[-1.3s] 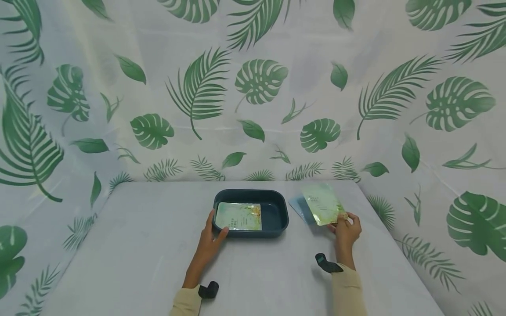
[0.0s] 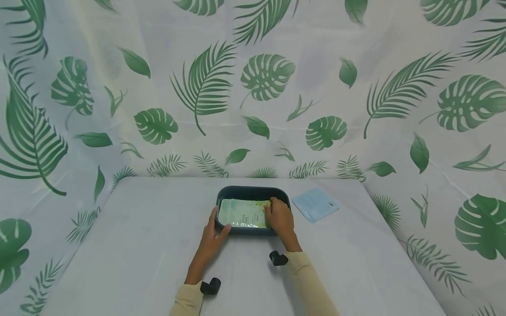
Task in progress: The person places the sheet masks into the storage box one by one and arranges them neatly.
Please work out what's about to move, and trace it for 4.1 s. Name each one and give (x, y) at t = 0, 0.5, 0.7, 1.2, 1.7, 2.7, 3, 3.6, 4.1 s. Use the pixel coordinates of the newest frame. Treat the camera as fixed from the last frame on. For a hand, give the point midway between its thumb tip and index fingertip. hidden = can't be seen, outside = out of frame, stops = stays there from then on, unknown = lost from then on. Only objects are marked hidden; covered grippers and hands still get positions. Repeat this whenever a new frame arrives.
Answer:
right hand: (277, 201) (274, 208) (272, 206) (270, 205) (272, 203) (328, 207) (330, 207) (332, 209) (342, 210)

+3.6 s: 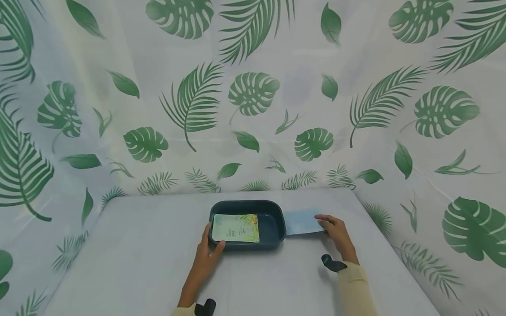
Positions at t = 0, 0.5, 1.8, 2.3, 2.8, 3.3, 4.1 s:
light blue sheet mask packet: (304, 222) (310, 214) (272, 213) (250, 223) (239, 226) (234, 226) (239, 223)
right hand: (324, 218) (334, 218) (299, 202) (275, 210) (264, 223) (260, 227) (310, 215)

